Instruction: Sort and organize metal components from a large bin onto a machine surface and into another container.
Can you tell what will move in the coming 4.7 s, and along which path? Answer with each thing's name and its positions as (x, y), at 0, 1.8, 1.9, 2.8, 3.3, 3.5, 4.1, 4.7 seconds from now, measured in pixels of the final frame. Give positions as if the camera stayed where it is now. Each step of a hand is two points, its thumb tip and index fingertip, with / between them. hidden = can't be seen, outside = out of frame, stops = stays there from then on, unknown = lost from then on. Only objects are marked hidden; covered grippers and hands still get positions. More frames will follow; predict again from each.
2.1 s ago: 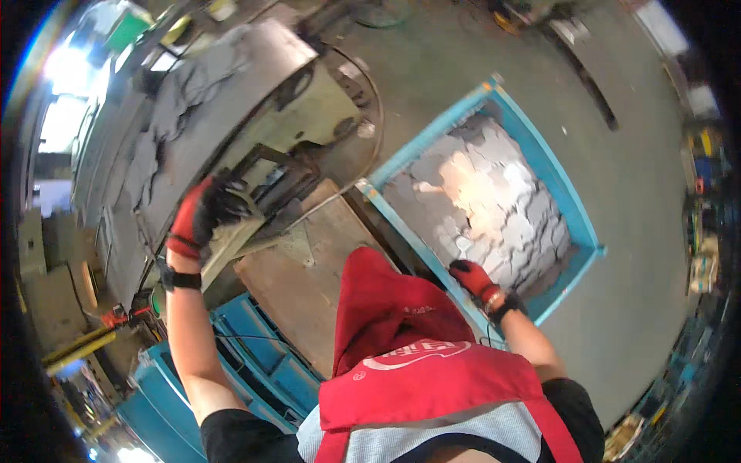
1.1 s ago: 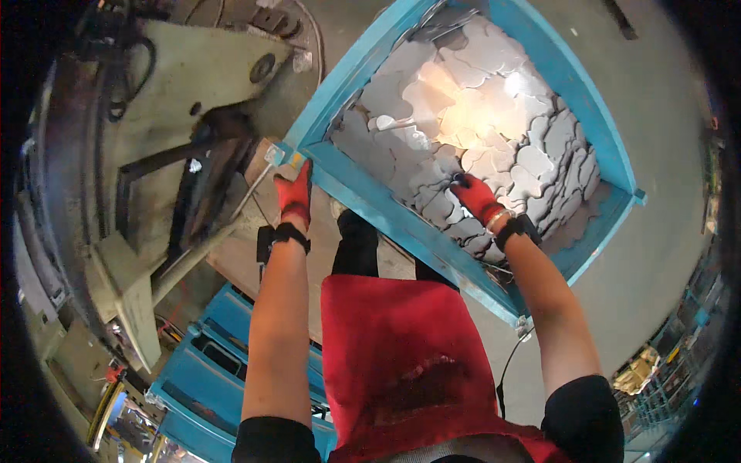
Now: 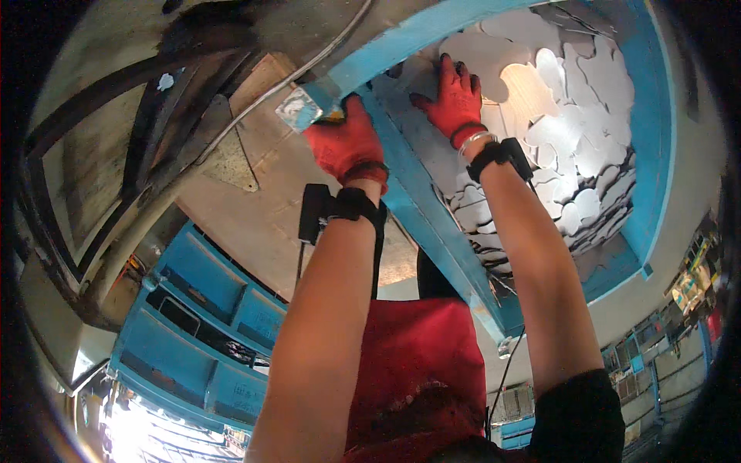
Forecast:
stack of flat gray metal plates: hidden (515, 140) (516, 144) (470, 182) stops
flat gray lobed metal plate: hidden hidden hidden (506, 139) (518, 159) (524, 161) hidden hidden
left hand: (355, 96)/(314, 99) (349, 93)/(298, 106) (349, 92)/(299, 104) (347, 92)/(295, 102) (348, 93)/(300, 103) (347, 90)/(300, 99) (349, 93)/(303, 104) (347, 93)/(295, 102)
right hand: (416, 99)/(447, 58) (523, 143)/(528, 137) (524, 151)/(529, 144) (521, 132)/(549, 122) (542, 175)/(548, 170) (554, 175)/(559, 170) (528, 106)/(569, 108) (538, 87)/(548, 97)

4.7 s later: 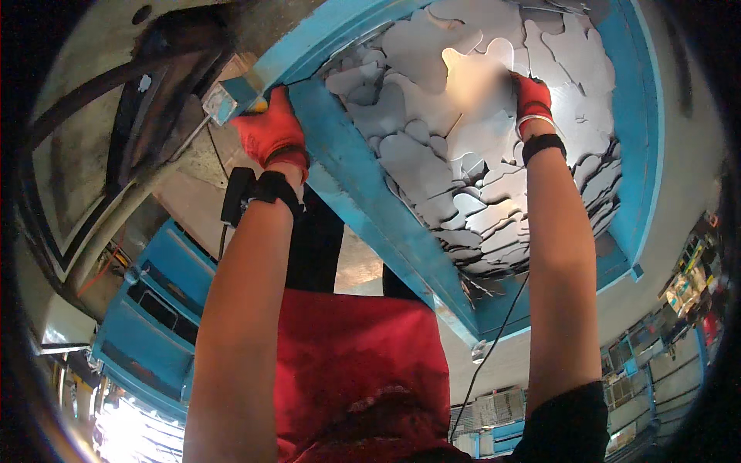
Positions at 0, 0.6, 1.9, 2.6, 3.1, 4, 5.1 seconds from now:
stack of flat gray metal plates: (415, 167) (415, 167) (415, 167) (415, 167) (416, 175) (440, 212) outside
flat gray lobed metal plate: hidden hidden (487, 158) (476, 174) hidden hidden hidden
left hand: (283, 87)/(239, 99) (280, 87)/(240, 97) (282, 86)/(240, 98) (283, 86)/(242, 100) (283, 84)/(244, 99) (284, 84)/(244, 96) outside
right hand: (503, 72)/(518, 83) (459, 126)/(469, 82) (476, 186)/(507, 148) (498, 192)/(500, 179) (417, 167)/(439, 133) (452, 193)/(454, 181) unknown

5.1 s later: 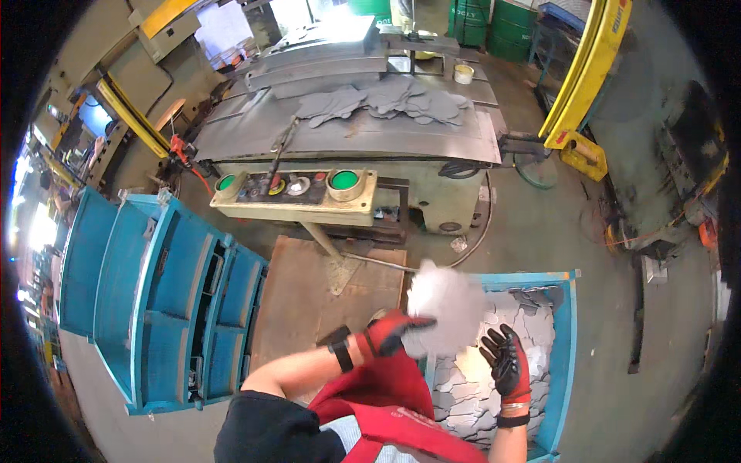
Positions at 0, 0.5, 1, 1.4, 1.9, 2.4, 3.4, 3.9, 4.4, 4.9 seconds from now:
stack of flat gray metal plates: (445, 308) (345, 114) (346, 99) (346, 99) hidden hidden hidden hidden hidden hidden
stack of flat silver metal plates: hidden hidden hidden hidden hidden hidden hidden (528, 428) (531, 427) (517, 403)
left hand: (427, 326)/(435, 321) (344, 118)/(352, 119) (382, 128)/(388, 136) (425, 280)/(419, 281) (436, 300)/(420, 290) (430, 293)/(414, 285) (432, 294)/(413, 286) (436, 296)/(418, 287) (434, 293)/(417, 286) (429, 294)/(411, 287)
right hand: (516, 339)/(503, 328) (489, 364)/(481, 360) (461, 371)/(459, 370) (454, 389)/(454, 388) (441, 416)/(442, 419) (480, 406)/(492, 406) (506, 381)/(522, 393) (514, 419)/(526, 433) (519, 425)/(526, 430) (507, 413)/(519, 409)

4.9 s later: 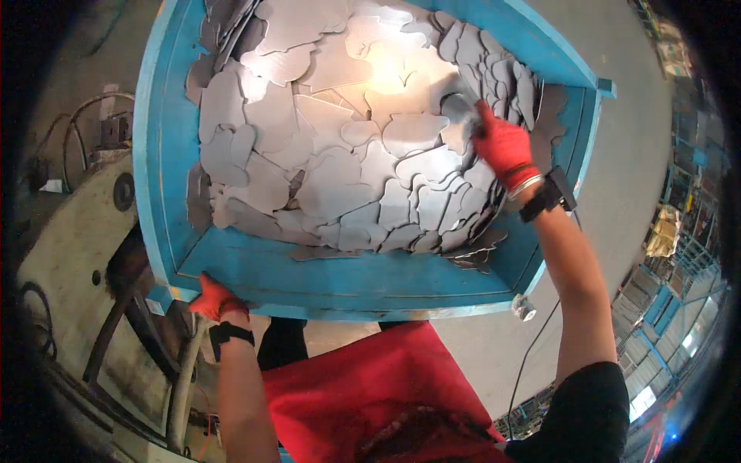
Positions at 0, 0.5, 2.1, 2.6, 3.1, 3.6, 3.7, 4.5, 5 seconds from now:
stack of flat silver metal plates: (465, 104) (358, 185) (346, 214) (343, 229) (343, 229) (343, 229) (343, 229) (343, 229) (352, 223)
left hand: (203, 271)/(200, 297) (205, 272)/(198, 295) (201, 267)/(198, 280) (200, 266)/(196, 292) (202, 263)/(201, 285) (201, 269)/(197, 292) (200, 271)/(198, 290) (204, 267)/(200, 285) (206, 267)/(197, 291)
right hand: (479, 135)/(483, 106) (367, 181)/(377, 142) (389, 228)/(391, 207) (465, 144)/(515, 132) (486, 150)/(510, 136) (518, 155)/(536, 143) (510, 152)/(526, 143) (492, 213)/(506, 190) (336, 266)/(353, 229)

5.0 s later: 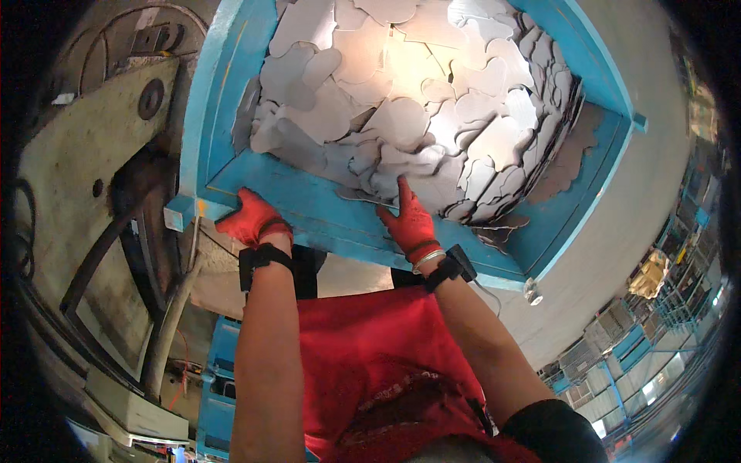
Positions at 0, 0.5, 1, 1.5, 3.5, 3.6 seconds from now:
stack of flat silver metal plates: (403, 174) (403, 180) (396, 176) (391, 178) (384, 366) (374, 374)
left hand: (243, 186)/(222, 214) (243, 189)/(224, 216) (241, 191)/(223, 219) (240, 186)/(220, 212) (355, 433)/(358, 389) (349, 445)/(347, 405)
right hand: (382, 211)/(406, 178) (437, 199)/(451, 178) (416, 173)/(424, 136) (401, 178)/(405, 154) (437, 416)/(407, 346) (427, 425)/(401, 367)

